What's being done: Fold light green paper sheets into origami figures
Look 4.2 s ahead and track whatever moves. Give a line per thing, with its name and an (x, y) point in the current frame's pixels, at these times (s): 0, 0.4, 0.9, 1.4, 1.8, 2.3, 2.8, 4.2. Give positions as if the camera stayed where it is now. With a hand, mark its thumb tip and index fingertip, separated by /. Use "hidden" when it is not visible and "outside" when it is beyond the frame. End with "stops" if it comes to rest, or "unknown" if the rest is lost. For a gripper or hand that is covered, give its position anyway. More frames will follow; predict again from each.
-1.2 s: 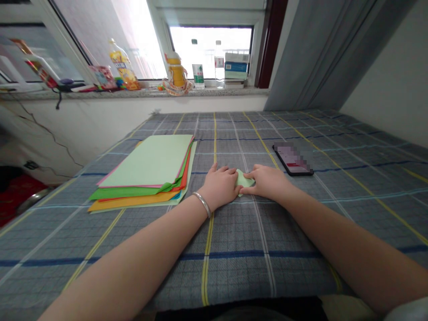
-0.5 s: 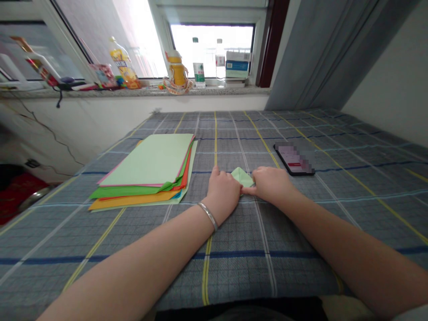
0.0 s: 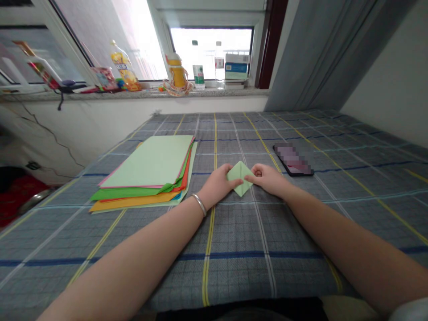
light green origami boat: (240, 178) (240, 170) (241, 162) (242, 164) (239, 167) (241, 170) (241, 171) (241, 164)
left hand: (242, 181)/(236, 173) (243, 176)/(240, 174) (243, 177)/(240, 181) (237, 168)/(234, 178) (229, 160)/(226, 160) (241, 171)/(242, 170) (237, 171)/(235, 173) (230, 165)/(233, 165)
right hand: (244, 177)/(252, 177) (242, 171)/(244, 171) (242, 172)/(245, 175) (243, 175)/(245, 179) (244, 177)/(243, 179) (244, 176)/(245, 179) (246, 175)/(251, 178) (248, 171)/(245, 159)

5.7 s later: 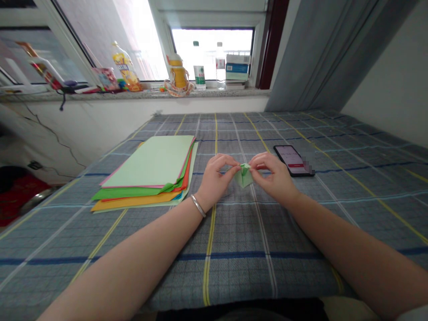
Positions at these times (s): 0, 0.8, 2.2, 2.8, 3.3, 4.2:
left hand: (240, 167)/(238, 168) (229, 169)/(235, 169) (222, 174)/(218, 176) (235, 177)/(234, 175) (237, 179)/(235, 178) (230, 170)/(227, 173)
right hand: (252, 170)/(252, 171) (254, 164)/(249, 162) (261, 174)/(268, 177) (252, 177)/(251, 172) (249, 182)/(247, 180) (251, 169)/(254, 164)

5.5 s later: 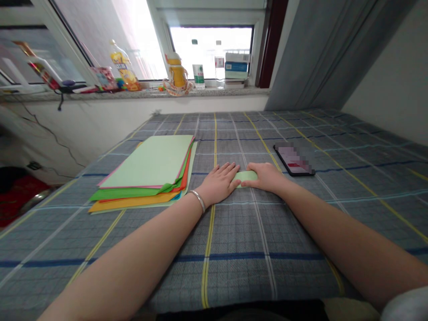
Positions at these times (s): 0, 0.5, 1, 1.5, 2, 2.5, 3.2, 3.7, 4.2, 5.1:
light green origami boat: (245, 177) (243, 179) (242, 180) (241, 180) (240, 179) (247, 178) (241, 160) (242, 165) (244, 159) (237, 170)
left hand: (239, 181)/(239, 167) (235, 185)/(235, 168) (225, 184)/(224, 173) (218, 179)/(214, 180) (210, 171)/(210, 177) (232, 179)/(232, 166) (238, 177)/(241, 176) (238, 182)/(242, 182) (236, 171)/(239, 171) (230, 171)/(228, 154)
right hand: (241, 183)/(247, 175) (250, 185)/(254, 173) (259, 182)/(265, 174) (265, 177)/(267, 179) (269, 173)/(268, 176) (259, 163)/(257, 168) (250, 175)/(243, 170) (252, 180)/(242, 177) (250, 177)/(242, 175) (243, 183)/(243, 172)

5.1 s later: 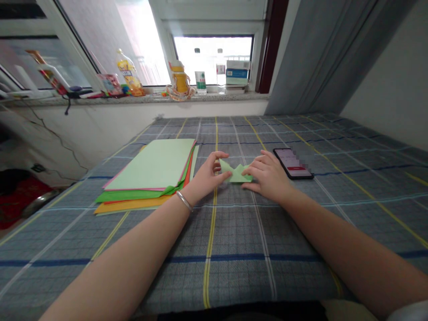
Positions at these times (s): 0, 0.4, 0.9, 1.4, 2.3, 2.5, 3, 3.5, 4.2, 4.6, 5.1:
light green origami boat: (237, 173) (239, 177) (238, 177) (238, 172) (265, 148) (269, 143) (265, 145) stops
left hand: (231, 174)/(229, 158) (228, 184)/(231, 179) (216, 177)/(216, 176) (210, 169)/(212, 169) (212, 170)/(213, 164) (213, 173)/(214, 167) (215, 177)/(215, 174) (215, 177)/(216, 174) (180, 178)/(177, 165) (167, 185)/(174, 174) (175, 180)/(168, 185)
right hand: (244, 186)/(244, 176) (256, 184)/(255, 173) (260, 179)/(262, 178) (262, 176)/(262, 177) (276, 155)/(278, 156) (279, 151)/(282, 152) (275, 150)/(277, 149) (274, 150)/(279, 140) (249, 178)/(247, 176) stops

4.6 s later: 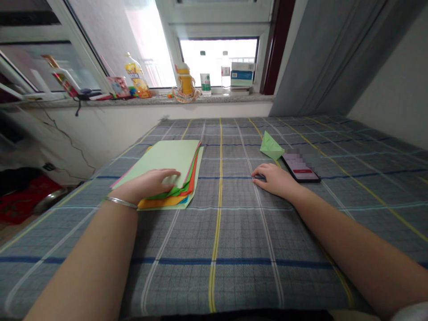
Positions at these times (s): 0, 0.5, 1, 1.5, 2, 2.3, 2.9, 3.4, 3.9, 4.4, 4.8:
light green paper sheet: (163, 162) (163, 162) (164, 165) (160, 167) (161, 168) (161, 167) (161, 168) (161, 166) (188, 173) (214, 173) (237, 175)
left hand: (173, 186)/(180, 175) (181, 182)/(174, 187) (183, 189)/(190, 185) (185, 198)/(192, 183) (188, 197)/(190, 182) (188, 195)/(190, 182) (186, 196)/(190, 181) (179, 180)/(182, 176) (224, 187)/(217, 188) (237, 203)/(238, 187) (221, 217)/(228, 187)
right hand: (254, 180)/(252, 178) (255, 181)/(252, 178) (238, 186)/(233, 182) (192, 192)/(196, 188) (190, 195)/(196, 188) (190, 192)/(196, 189) (190, 198)/(196, 189) (191, 196)/(197, 188) (243, 195)/(237, 182) (251, 193)/(247, 197) (274, 195)/(272, 197)

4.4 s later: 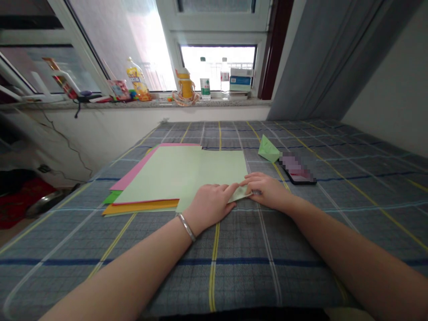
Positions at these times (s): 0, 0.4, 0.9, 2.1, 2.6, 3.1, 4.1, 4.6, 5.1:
light green paper sheet: (215, 175) (236, 178) (236, 179) (249, 202) (248, 175) (246, 186) (246, 185) (244, 182) (242, 184)
left hand: (236, 204)/(237, 189) (221, 218)/(228, 189) (205, 204)/(221, 185) (213, 198)/(225, 199) (219, 189)/(212, 197) (216, 188)/(220, 183) (232, 192)/(233, 183) (229, 189)/(210, 164) (218, 173)/(211, 159)
right hand: (250, 195)/(246, 198) (272, 197)/(269, 199) (271, 192)/(266, 192) (274, 204)/(265, 203) (271, 184)/(280, 196) (263, 184)/(271, 178) (260, 175)/(264, 163) (262, 174)/(260, 168) (264, 173)/(266, 156)

